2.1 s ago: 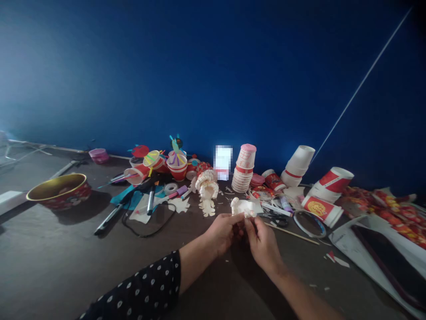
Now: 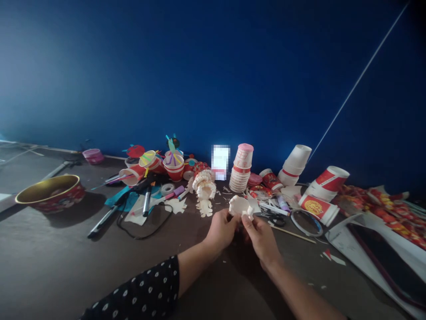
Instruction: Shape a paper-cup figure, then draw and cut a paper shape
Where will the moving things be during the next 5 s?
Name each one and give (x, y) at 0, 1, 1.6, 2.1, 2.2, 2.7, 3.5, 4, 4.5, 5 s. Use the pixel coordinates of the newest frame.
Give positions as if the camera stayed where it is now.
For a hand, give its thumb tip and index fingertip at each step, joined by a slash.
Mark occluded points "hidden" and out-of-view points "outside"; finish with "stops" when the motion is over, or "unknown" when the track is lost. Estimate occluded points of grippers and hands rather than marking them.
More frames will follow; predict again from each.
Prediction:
white cut paper-cup figure: (240, 207) (236, 205) (238, 206) (230, 200) stops
left hand: (241, 214)/(239, 223) (240, 211)/(237, 221) (241, 213)/(238, 221) (233, 206)/(230, 212) stops

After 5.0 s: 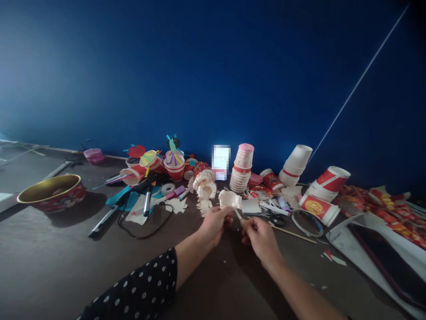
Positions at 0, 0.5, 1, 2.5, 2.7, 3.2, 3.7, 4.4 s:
white cut paper-cup figure: (230, 201) (230, 201) (230, 201) (236, 206) (237, 206) (241, 205) (246, 205) (241, 202)
left hand: (234, 206)/(230, 212) (234, 207)/(230, 212) (235, 206)/(231, 212) (241, 212)/(239, 216) (241, 212)/(240, 216) (243, 211)/(241, 218) (253, 228)/(250, 222) (245, 218)/(243, 216)

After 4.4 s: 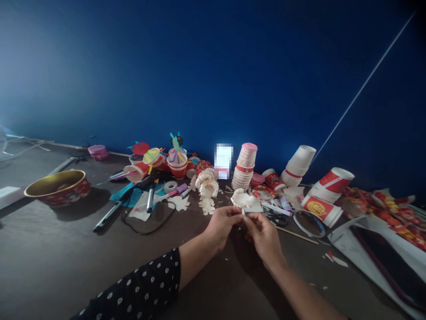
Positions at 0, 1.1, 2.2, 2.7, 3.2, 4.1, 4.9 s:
left hand: (248, 217)/(245, 215) (248, 216)/(247, 222) (244, 209)/(243, 216) (248, 212)/(245, 220) (248, 213)/(245, 221) (244, 215)/(243, 221) (243, 212)/(240, 218)

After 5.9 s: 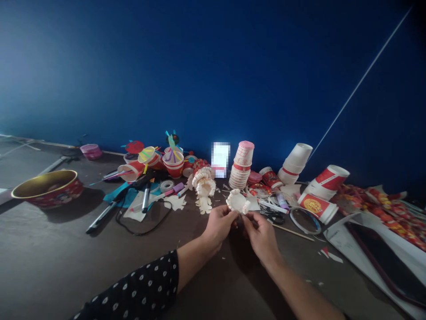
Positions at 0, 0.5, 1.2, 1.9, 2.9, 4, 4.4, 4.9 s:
white cut paper-cup figure: (238, 203) (240, 203) (236, 201) (229, 197) stops
left hand: (239, 211)/(238, 217) (242, 213)/(241, 218) (237, 212)/(236, 217) (232, 207)/(231, 209) (232, 206)/(231, 209) stops
right hand: (242, 216)/(241, 218) (243, 214)/(242, 221) (240, 216)/(238, 223) (237, 221)/(234, 218) (236, 221)/(234, 218) (234, 223)/(234, 224) (236, 219)/(237, 226) (238, 218)/(239, 228)

